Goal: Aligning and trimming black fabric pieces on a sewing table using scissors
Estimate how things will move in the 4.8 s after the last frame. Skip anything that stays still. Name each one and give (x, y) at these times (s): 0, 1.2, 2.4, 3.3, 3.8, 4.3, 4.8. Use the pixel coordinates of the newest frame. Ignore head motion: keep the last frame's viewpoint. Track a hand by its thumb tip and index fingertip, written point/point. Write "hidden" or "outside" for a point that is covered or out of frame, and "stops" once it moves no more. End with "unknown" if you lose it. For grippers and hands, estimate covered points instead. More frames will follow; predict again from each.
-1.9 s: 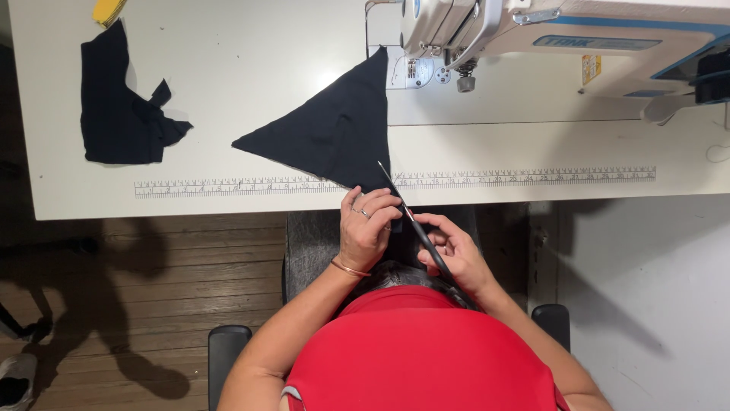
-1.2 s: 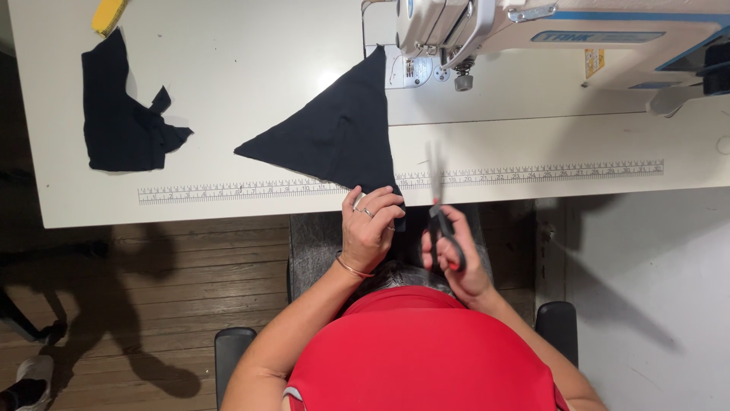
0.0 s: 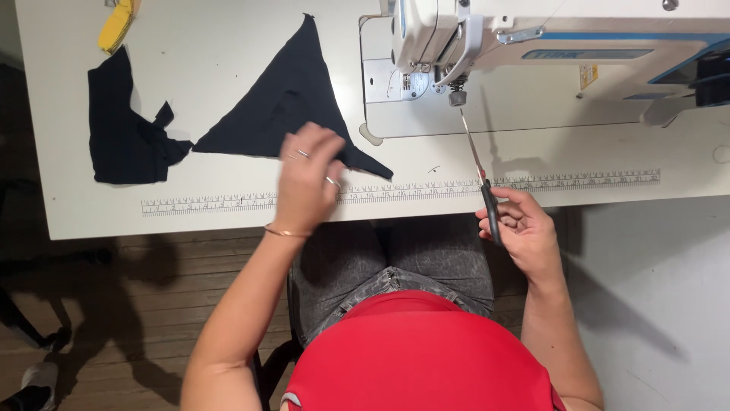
scissors with black and red handles: (485, 186) (553, 117) stops
sewn black fabric triangle: (285, 108) (260, 121) outside stops
black fabric piece with slit: (122, 132) (122, 132) (164, 133) (319, 128) (319, 128) (310, 129) (271, 129)
left hand: (341, 162)/(342, 141) outside (247, 153)/(210, 116) (342, 177)/(326, 157) (312, 162)/(310, 161) (264, 154)/(250, 139) (210, 171)/(205, 162)
right hand: (480, 223)/(492, 190) (324, 163)/(322, 132) (292, 151)/(281, 106) (426, 171)/(420, 161) (376, 184)/(354, 183) (384, 181)/(361, 174) (381, 183)/(358, 183)

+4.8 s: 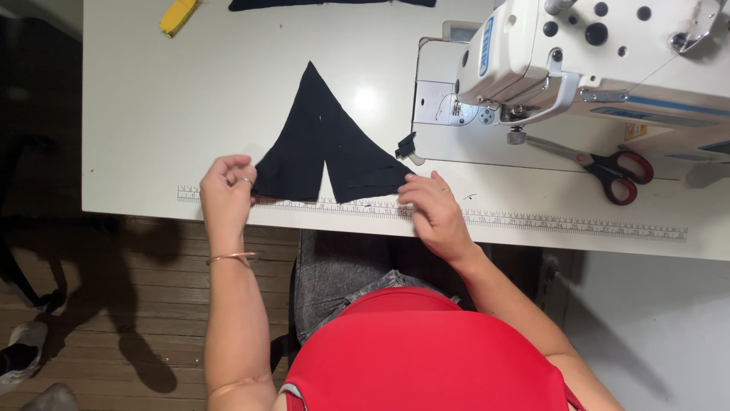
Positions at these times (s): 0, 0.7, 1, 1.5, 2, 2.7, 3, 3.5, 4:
black fabric piece with slit: (321, 139) (316, 151) (322, 148) (325, 149) (327, 149) (318, 149) (313, 149) (313, 148) (343, 166)
small crumpled black fabric scrap: (406, 145) (405, 145) (440, 149) (582, 151) stops
small pointed black fabric scrap: hidden hidden hidden hidden (498, 183) (541, 164) stops
left hand: (252, 171)/(248, 161) (378, 179)/(374, 167) (380, 174)/(372, 175) (381, 176)/(380, 172) (448, 191)/(459, 176) (313, 191)/(322, 189) (309, 192)/(318, 189) (361, 177)/(361, 177) (326, 170)/(330, 168)
right hand: (420, 207)/(399, 204) (411, 139)/(408, 129) (460, 148)/(456, 149) (591, 166)/(611, 156) (519, 178)/(522, 175) (407, 183)/(422, 186) (409, 179)/(420, 186) (393, 176)/(384, 173) (407, 205)/(404, 201)

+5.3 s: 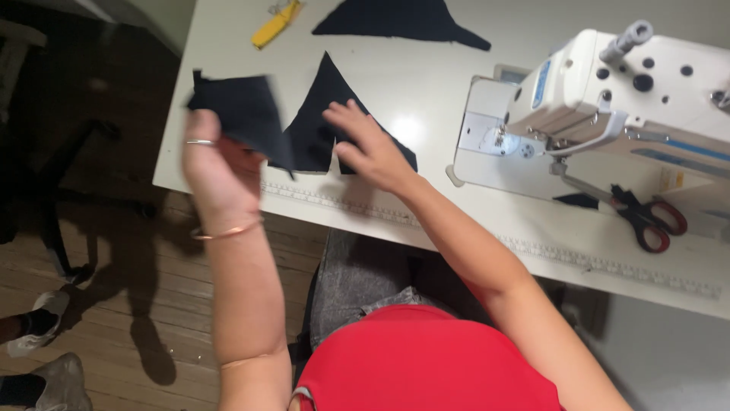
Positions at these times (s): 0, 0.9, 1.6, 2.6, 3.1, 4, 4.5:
black fabric piece with slit: (242, 112) (469, 202) (438, 174) (435, 169) (438, 174) (449, 174) (449, 177)
black fabric piece with slit: (325, 120) (370, 111) (370, 111) (330, 101) (320, 101) (292, 106) (292, 106)
left hand: (204, 108)/(220, 102) (439, 168)/(433, 170) (378, 160)/(380, 155) (355, 164)/(356, 166) (329, 152)/(324, 160) (431, 191)/(431, 180) (430, 192)/(429, 179)
right hand: (335, 146)/(325, 112) (492, 166)/(441, 152) (495, 213)/(495, 201) (458, 194)/(464, 194) (461, 195)/(462, 198) (479, 203)/(470, 197) (467, 202)/(468, 201)

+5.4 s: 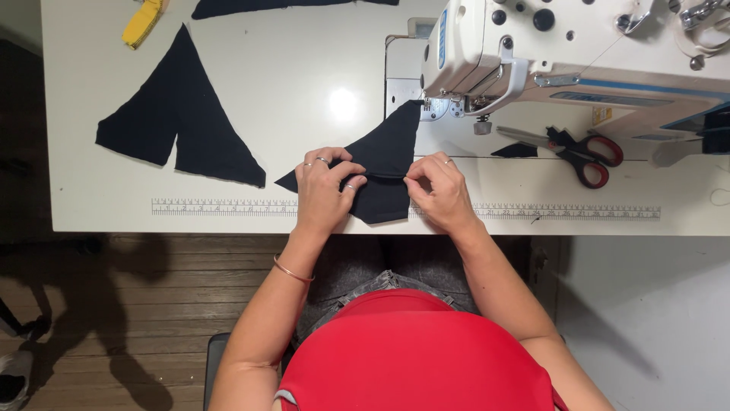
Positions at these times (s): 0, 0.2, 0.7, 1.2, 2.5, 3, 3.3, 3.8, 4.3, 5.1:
right hand: (407, 177)/(410, 179) (410, 178)/(409, 166) (403, 183)/(408, 173) (398, 177)/(407, 180) (397, 180)/(402, 172) (398, 179)/(405, 181) (395, 179)/(402, 180) (395, 182)/(396, 174) (393, 181)/(398, 177) (394, 183)/(396, 168)

